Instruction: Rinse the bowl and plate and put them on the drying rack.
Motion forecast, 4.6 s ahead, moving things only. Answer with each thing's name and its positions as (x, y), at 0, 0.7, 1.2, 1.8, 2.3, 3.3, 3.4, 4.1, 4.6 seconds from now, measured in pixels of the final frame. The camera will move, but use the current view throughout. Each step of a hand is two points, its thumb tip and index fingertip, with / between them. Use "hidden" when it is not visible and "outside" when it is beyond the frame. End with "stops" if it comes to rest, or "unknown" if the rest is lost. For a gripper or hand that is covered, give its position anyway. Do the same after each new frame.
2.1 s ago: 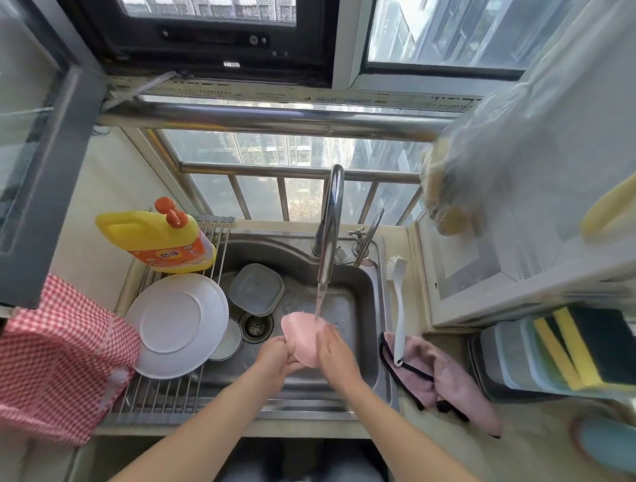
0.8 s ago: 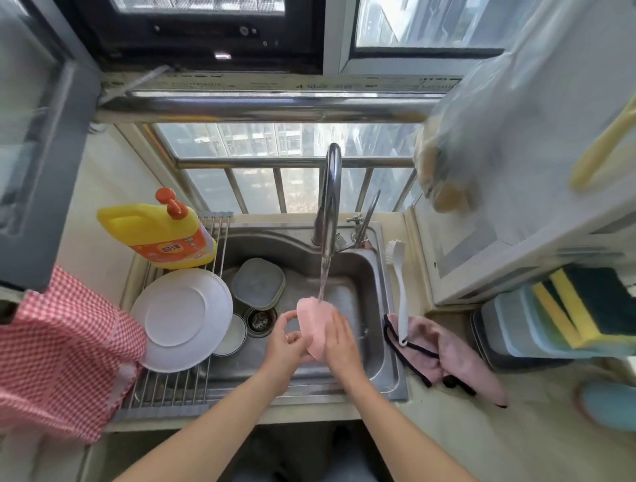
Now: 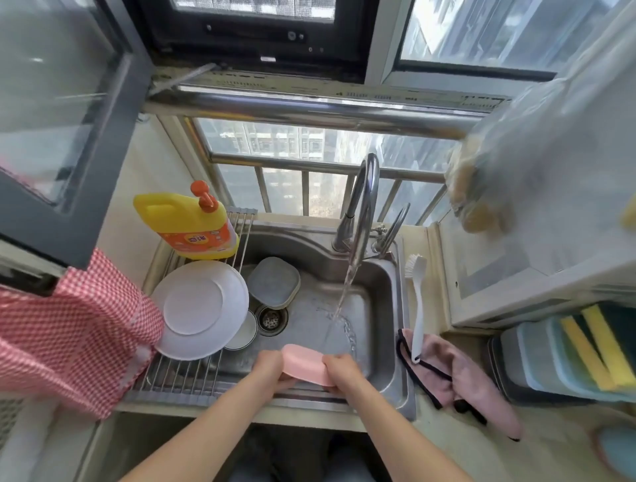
pink square dish: (306, 365) (207, 308) (191, 298) (193, 305) stops
light blue square dish: (273, 282) (273, 282) (273, 282) (273, 282) (271, 285) (323, 317) (323, 317) (321, 331) (321, 329)
left hand: (279, 366)/(286, 359) (204, 319)/(174, 304) (211, 317)/(186, 286) (273, 335)/(278, 319) (274, 306)/(272, 320) (297, 313)/(300, 316) (293, 316)/(297, 314) (306, 337)/(307, 323) (302, 342)/(308, 318)
right hand: (324, 358)/(325, 365) (226, 321)/(236, 296) (237, 323)/(235, 309) (332, 339)/(325, 336) (331, 353)/(326, 358) (344, 338)/(347, 339) (348, 333)/(343, 343) (338, 337)/(326, 335) (333, 341)/(324, 340)

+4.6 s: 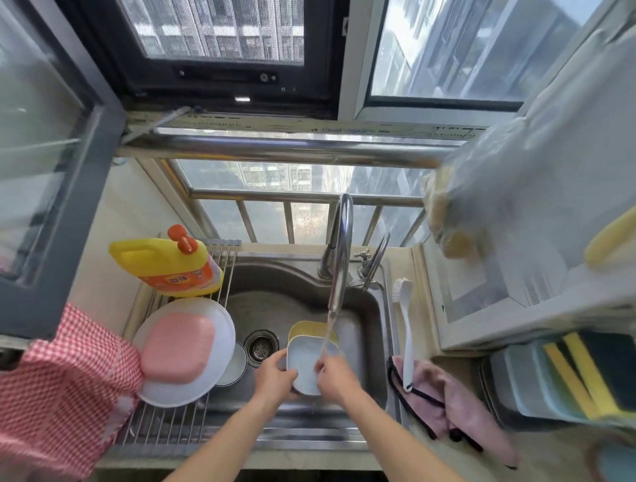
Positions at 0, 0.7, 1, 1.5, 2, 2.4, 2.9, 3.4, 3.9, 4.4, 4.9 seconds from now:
light blue square dish: (310, 364) (315, 359) (318, 350) (316, 356) (320, 365) (312, 362) (315, 371) (308, 369) (305, 354) (314, 375) (308, 383)
left hand: (291, 380)/(297, 353) (296, 377)/(296, 345) (292, 370)/(294, 341) (308, 356)/(311, 341) (303, 376)/(316, 366) (297, 369)/(296, 369) (315, 386)/(322, 385) (309, 381)/(312, 377) (298, 367)/(305, 362) (296, 380)/(307, 374) (285, 391)/(293, 381)
right hand: (323, 374)/(315, 374) (318, 358)/(307, 346) (318, 373)/(306, 377) (315, 357)/(312, 357) (321, 373)/(318, 368) (330, 378)/(325, 384) (322, 361)/(317, 343) (315, 364)/(312, 345) (322, 367)/(320, 353) (327, 352)/(326, 344) (332, 378)/(330, 384)

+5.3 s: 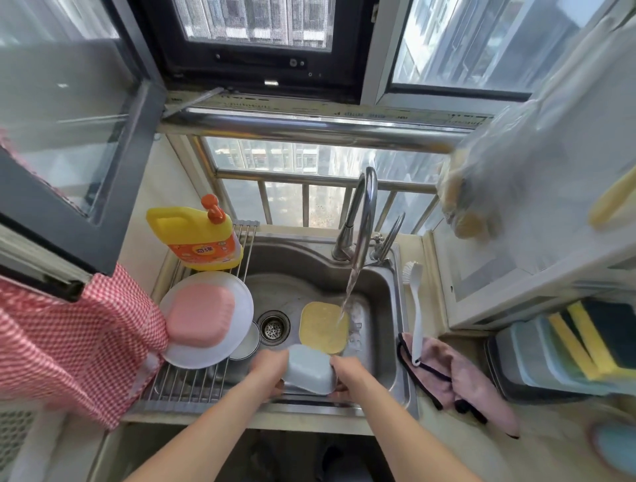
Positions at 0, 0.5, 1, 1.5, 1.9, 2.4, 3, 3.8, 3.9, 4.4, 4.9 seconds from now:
light blue square dish: (309, 369) (253, 324) (207, 311) (206, 308) (202, 314) stops
yellow square dish: (324, 327) (324, 327) (324, 327) (324, 327) (324, 327) (323, 323) (325, 324) (336, 328) (331, 321) (330, 326) (333, 345)
left hand: (284, 359)/(284, 363) (228, 335)/(218, 329) (181, 321)/(160, 310) (208, 322)/(187, 301) (292, 343)/(296, 336) (312, 338)/(297, 336) (297, 335)/(297, 338) (311, 340)/(313, 313) (311, 339)/(311, 309) (315, 338)/(316, 313) (330, 318)/(328, 307)
right hand: (332, 365)/(328, 370) (269, 327)/(281, 325) (207, 322)/(229, 303) (227, 316)/(238, 306) (329, 348)/(324, 340) (336, 356)/(325, 350) (337, 353)/(327, 354) (321, 339)/(311, 332) (314, 345)/(310, 344) (314, 345)/(307, 346) (329, 322)/(331, 337)

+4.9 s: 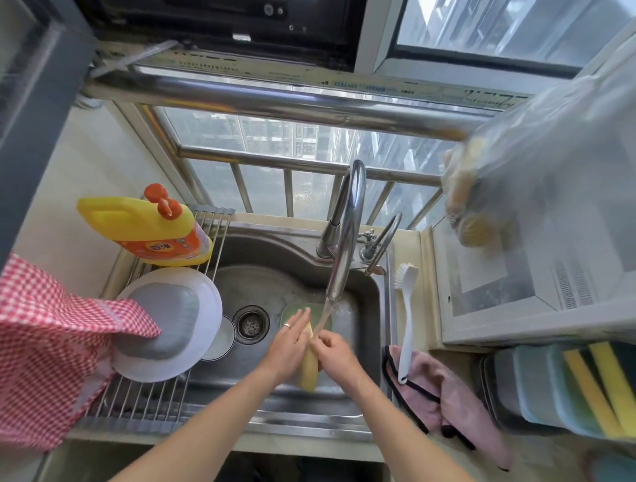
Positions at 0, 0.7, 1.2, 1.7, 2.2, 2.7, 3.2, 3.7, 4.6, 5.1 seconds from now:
yellow square dish: (310, 360) (312, 324) (309, 351) (300, 350) (301, 363) (300, 352) (298, 368) (266, 347) (160, 316) (157, 319)
green square dish: (306, 312) (306, 312) (306, 312) (306, 312) (306, 312) (306, 312) (306, 312) (306, 312) (306, 312) (306, 327)
left hand: (309, 328)/(309, 312) (314, 352)/(318, 314) (306, 344)/(298, 341) (292, 348)/(298, 353) (299, 353)/(295, 355) (287, 345)/(293, 350) (293, 373)/(281, 374) (241, 358)/(237, 345) (186, 351)/(156, 321) (282, 364)/(284, 350)
right hand: (306, 334)/(309, 351) (312, 323)/(313, 341) (321, 329)/(319, 335) (297, 340)/(295, 320) (303, 330)/(298, 320) (319, 332)/(331, 323) (324, 368)/(324, 376) (294, 354)/(294, 362) (287, 367)/(281, 362) (315, 362)/(307, 351)

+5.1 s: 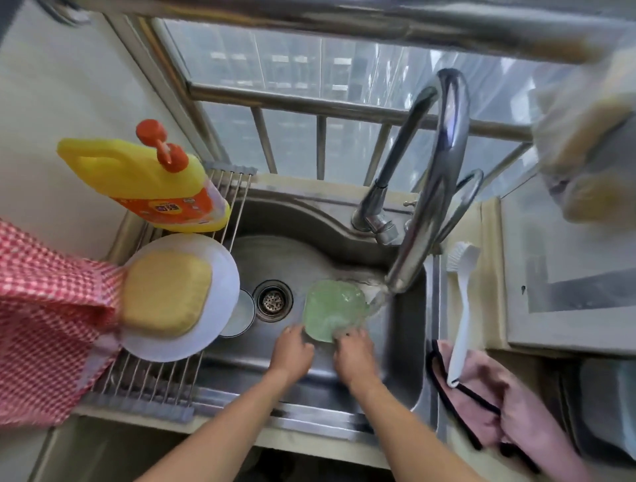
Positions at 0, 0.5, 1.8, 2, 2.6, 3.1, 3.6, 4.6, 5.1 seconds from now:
green square dish: (335, 309) (333, 310) (333, 313) (322, 315) (343, 356) (340, 344) (323, 318) (347, 326) (326, 327)
left hand: (307, 348)/(309, 332) (303, 324)/(303, 324) (306, 335)/(317, 300) (314, 303)/(326, 305) (342, 329)/(342, 295) (345, 334)/(339, 303) (324, 321)/(319, 324) (357, 358)/(348, 357) (299, 351)/(313, 327)
right hand: (344, 349)/(335, 335) (344, 359)/(337, 349) (318, 335)/(307, 337) (325, 332)/(321, 338) (340, 322)/(335, 333) (344, 321)/(341, 330) (327, 322)/(332, 295) (364, 337)/(363, 315) (365, 333)/(360, 316)

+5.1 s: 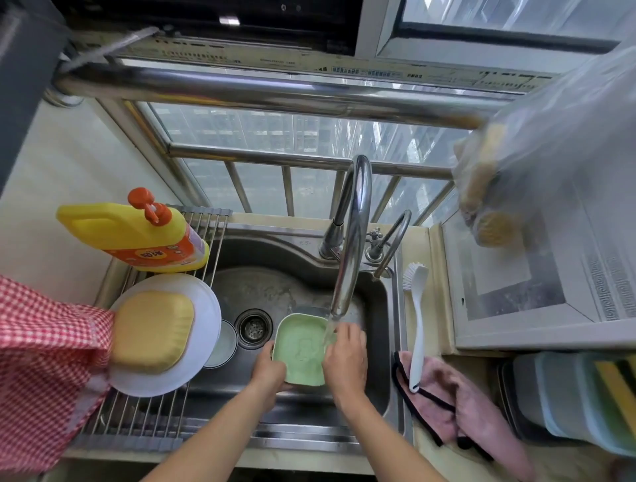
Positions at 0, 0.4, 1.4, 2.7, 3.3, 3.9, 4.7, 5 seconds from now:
green square dish: (302, 349) (304, 339) (312, 350) (306, 352) (307, 371) (270, 379) (147, 330) (145, 330)
left hand: (279, 373)/(290, 350) (289, 376)/(295, 339) (286, 364)/(300, 339) (302, 342)/(313, 341) (278, 353)/(292, 360) (248, 379)/(243, 367) (152, 370)/(141, 326) (211, 370)/(220, 334)
right hand: (337, 351)/(332, 336) (306, 381)/(287, 371) (320, 361)/(311, 363) (321, 329)/(326, 332) (327, 359)/(326, 369) (290, 373)/(295, 369) (211, 367)/(209, 360) (298, 378)/(292, 380)

